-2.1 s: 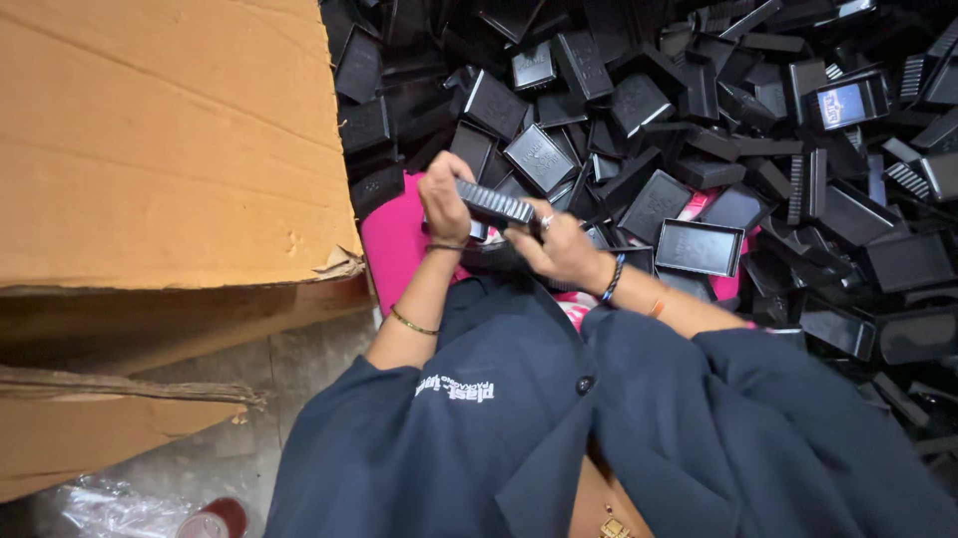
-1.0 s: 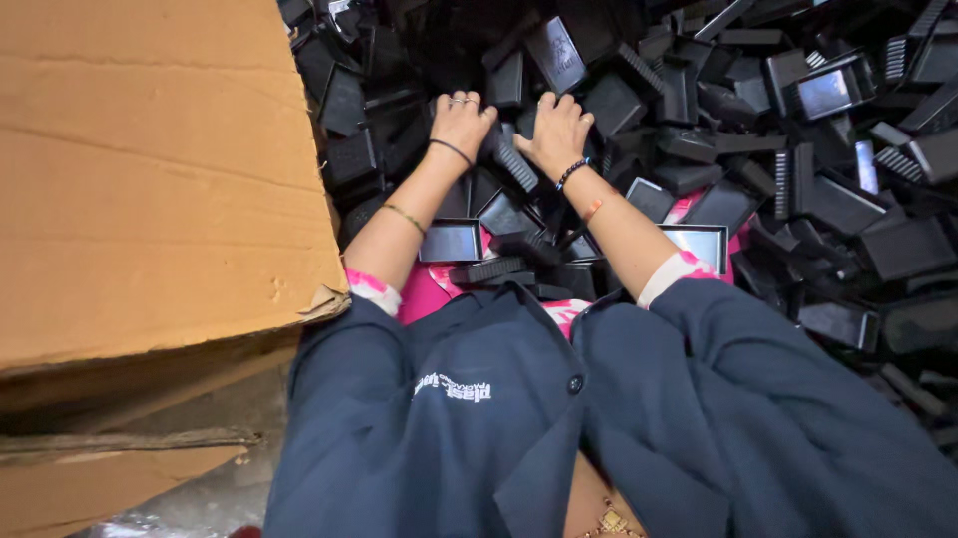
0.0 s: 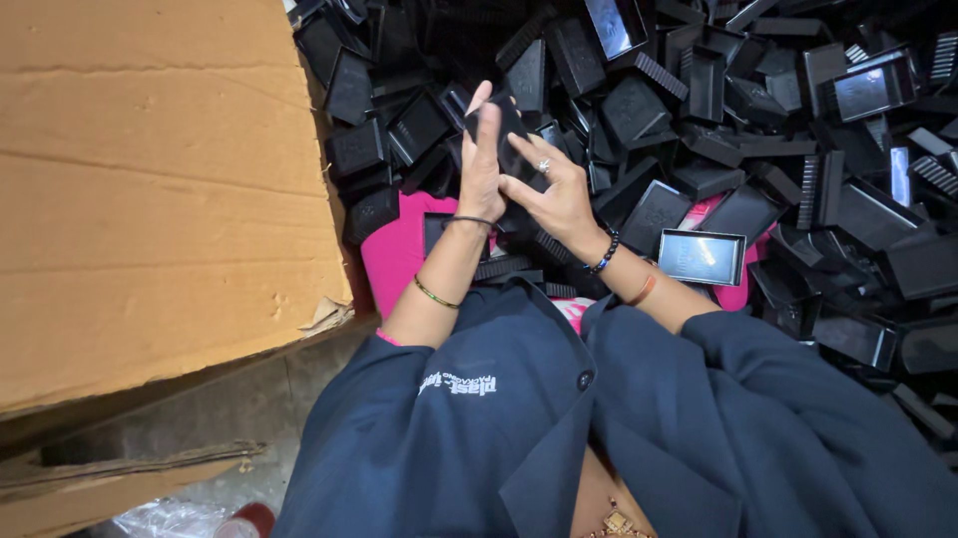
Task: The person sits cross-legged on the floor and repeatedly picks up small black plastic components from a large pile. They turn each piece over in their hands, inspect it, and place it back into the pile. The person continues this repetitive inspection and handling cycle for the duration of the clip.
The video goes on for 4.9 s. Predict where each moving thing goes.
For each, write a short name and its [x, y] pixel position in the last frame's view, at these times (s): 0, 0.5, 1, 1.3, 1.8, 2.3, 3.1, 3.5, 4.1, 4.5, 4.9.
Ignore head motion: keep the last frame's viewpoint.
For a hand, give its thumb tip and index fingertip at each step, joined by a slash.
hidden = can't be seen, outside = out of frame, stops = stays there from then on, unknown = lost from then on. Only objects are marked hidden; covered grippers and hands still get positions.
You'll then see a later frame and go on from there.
black ribbed plastic lid: [509, 142] [492, 130] hidden hidden hidden hidden hidden hidden hidden hidden hidden
black plastic tray: hidden hidden hidden hidden [377, 91] [479, 107] [477, 154] [491, 180] hidden hidden hidden
black ribbed plastic lid: hidden hidden hidden [573, 52] [565, 76] [510, 128] [490, 153] [498, 167] hidden hidden hidden
left hand: [477, 112]/[486, 82] [476, 144]/[463, 106] [397, 128]/[393, 122] [387, 77]/[385, 47] [443, 103]/[382, 71] [483, 131]/[475, 87] [424, 107]/[475, 100] [446, 129]/[457, 137] [394, 117]/[386, 122] [465, 100]/[452, 90] [505, 90]/[486, 74]
right hand: [503, 183]/[512, 135] [512, 154]/[511, 107] [576, 6]/outside [547, 80]/[585, 41] [545, 103]/[577, 56] [493, 165]/[511, 113] [484, 193]/[487, 139] [505, 190]/[509, 157] [484, 19]/outside [463, 74]/[480, 74] [606, 153]/[617, 126]

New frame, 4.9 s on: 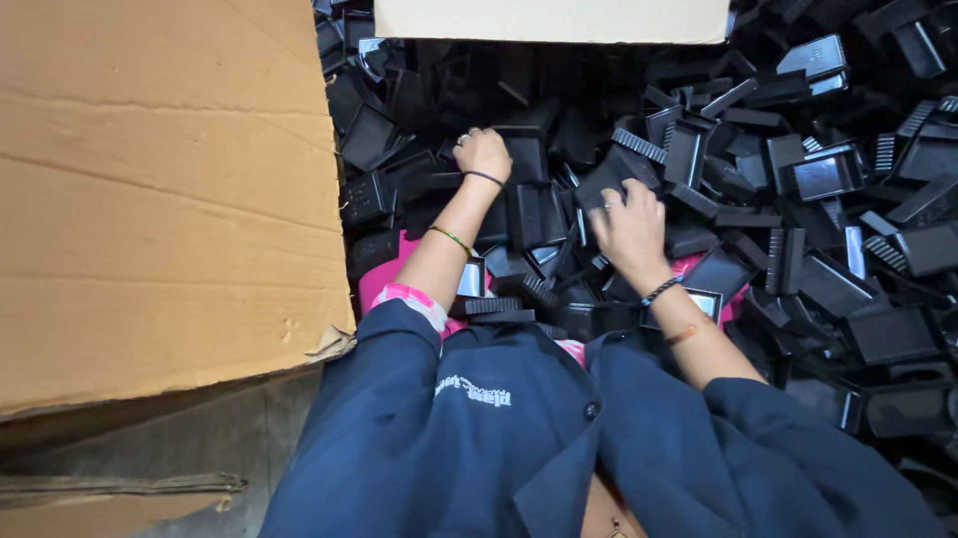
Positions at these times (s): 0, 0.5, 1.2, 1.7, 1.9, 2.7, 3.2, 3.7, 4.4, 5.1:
black plastic tray: [516, 154] [510, 163] [502, 211] [495, 212] [503, 216] hidden hidden hidden hidden hidden
black ribbed plastic lid: [611, 182] [579, 146] [524, 191] [504, 209] [509, 203] hidden hidden hidden hidden hidden
black plastic tray: hidden hidden [461, 151] [461, 151] [461, 151] [461, 151] [464, 147] [450, 207] [447, 270] [476, 247]
black ribbed plastic lid: hidden hidden hidden [515, 161] [515, 161] [515, 161] [521, 161] [521, 141] [516, 209] [516, 209]
black ribbed plastic lid: hidden hidden hidden hidden hidden hidden hidden hidden [560, 194] [526, 242]
left hand: [505, 149]/[489, 134] [494, 126]/[499, 130] [479, 166]/[514, 160] [457, 169]/[500, 178] [451, 173]/[480, 176] [416, 155]/[408, 157] [490, 154]/[463, 91] [425, 139]/[429, 134] [425, 203]/[418, 197] [477, 240]/[468, 220]
right hand: [596, 212]/[606, 189] [572, 173]/[585, 151] [519, 209]/[535, 176] [500, 247]/[515, 193] [521, 236]/[532, 214] [521, 119]/[541, 98] [515, 185]/[524, 129] [514, 152]/[533, 115] [544, 223]/[570, 186] [523, 272]/[541, 233]

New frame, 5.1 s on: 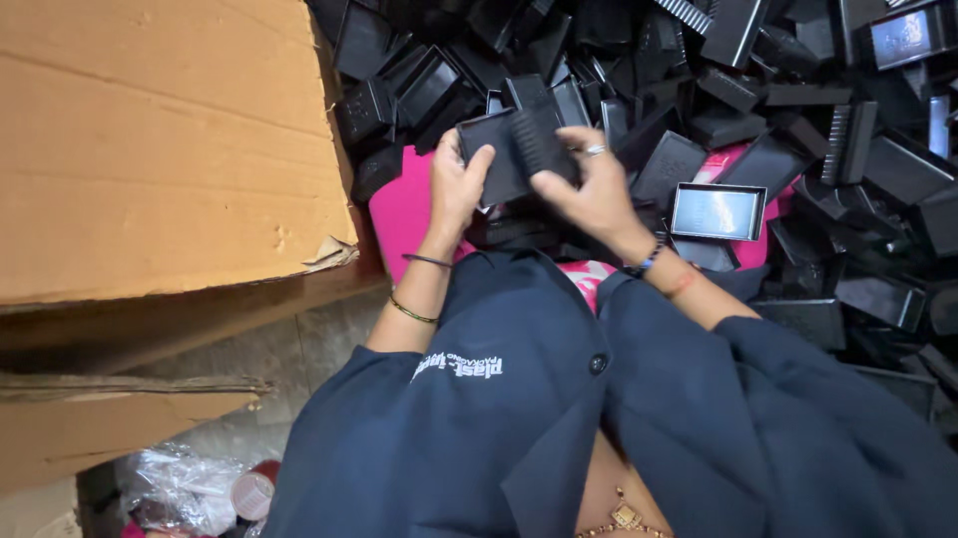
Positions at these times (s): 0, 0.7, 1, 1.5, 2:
black ribbed plastic lid: [543, 143] [501, 148] [495, 157] [493, 134] hidden
left hand: [491, 150]/[481, 128] [442, 111]/[487, 96] [428, 103]/[480, 107] [431, 125]/[456, 110] [375, 121]/[402, 120]
right hand: [541, 177]/[561, 132] [507, 182]/[510, 136] [495, 203]/[497, 143] [514, 156]/[508, 106] [514, 48]/[548, 18]

